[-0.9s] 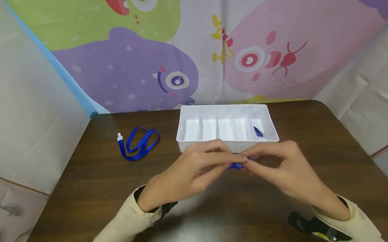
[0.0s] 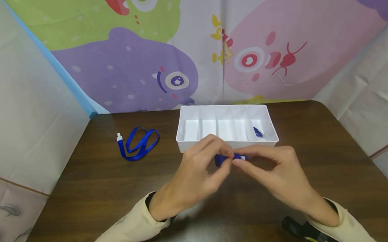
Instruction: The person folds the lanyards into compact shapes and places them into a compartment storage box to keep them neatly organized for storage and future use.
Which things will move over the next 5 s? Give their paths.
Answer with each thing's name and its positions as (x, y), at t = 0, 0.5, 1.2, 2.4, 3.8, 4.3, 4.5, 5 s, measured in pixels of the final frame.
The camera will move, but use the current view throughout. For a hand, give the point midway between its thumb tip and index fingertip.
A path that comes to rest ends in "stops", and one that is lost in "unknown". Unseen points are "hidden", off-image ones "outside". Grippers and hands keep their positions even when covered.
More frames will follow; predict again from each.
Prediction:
blue lanyard with white clip: (231, 159) (239, 154) (236, 157) (238, 158) (221, 123) (219, 126) stops
left hand: (227, 155) (227, 153) (230, 159) (224, 157) (201, 147) stops
right hand: (232, 158) (244, 150) (239, 155) (236, 159) (225, 123) (219, 124) (218, 126) (221, 127)

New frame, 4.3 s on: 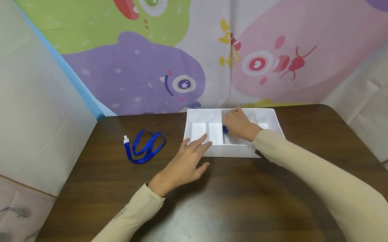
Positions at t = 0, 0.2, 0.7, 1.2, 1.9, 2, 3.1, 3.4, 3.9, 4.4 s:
blue lanyard with white clip: (145, 147) (145, 147) (145, 147) (145, 147) (144, 143) (145, 144) (196, 151) (222, 147) (223, 140) (198, 190)
left hand: (207, 151) (207, 151) (207, 151) (179, 134) (155, 144) (155, 140) (187, 140) (181, 140) (170, 138) (202, 161)
right hand: (225, 127) (225, 129) (228, 131) (225, 147) (226, 148) (226, 148) (210, 140) (260, 110) (270, 115) unknown

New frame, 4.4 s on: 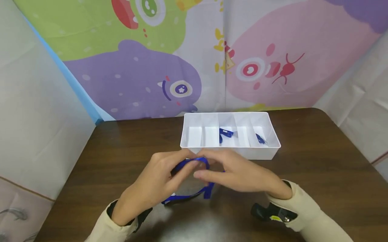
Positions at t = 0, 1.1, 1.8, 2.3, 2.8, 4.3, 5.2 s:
blue lanyard with white clip: (193, 183) (238, 121) (225, 123) (214, 184) (219, 181) (214, 139) (217, 127)
left hand: (198, 160) (162, 141) (149, 133) (179, 154) (201, 155) (170, 123) (154, 111)

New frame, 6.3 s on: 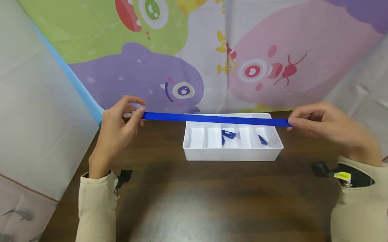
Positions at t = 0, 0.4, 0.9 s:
blue lanyard with white clip: (218, 119) (222, 116) (224, 111)
right hand: (284, 124) (298, 119) (302, 104)

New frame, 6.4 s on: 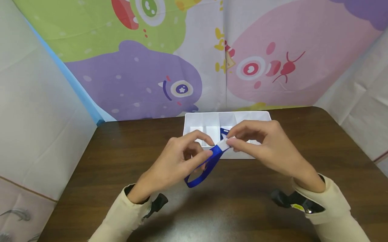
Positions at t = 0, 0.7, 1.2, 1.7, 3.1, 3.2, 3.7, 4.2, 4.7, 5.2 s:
blue lanyard with white clip: (208, 163) (223, 144) (226, 134) (225, 133) (229, 127) (229, 128) (232, 133) (225, 137) (223, 146) (222, 145)
left hand: (210, 149) (200, 148) (188, 139) (187, 136) (179, 142) (178, 143) (186, 151) (187, 157) (188, 161) (198, 152)
right hand: (226, 141) (261, 118) (270, 113) (268, 116) (273, 114) (273, 114) (274, 114) (269, 115) (254, 125) (248, 132)

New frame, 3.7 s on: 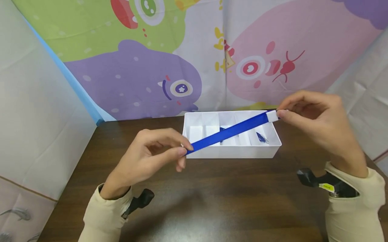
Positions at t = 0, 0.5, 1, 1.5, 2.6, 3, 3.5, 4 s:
blue lanyard with white clip: (230, 132) (224, 137) (222, 145) (221, 145) (213, 148) (211, 152) stops
left hand: (185, 150) (186, 156) (186, 160) (197, 151) (203, 148) (206, 151) (207, 150) (208, 148)
right hand: (273, 113) (268, 114) (253, 124) (247, 131) (226, 143) (214, 149) (210, 152) (213, 149)

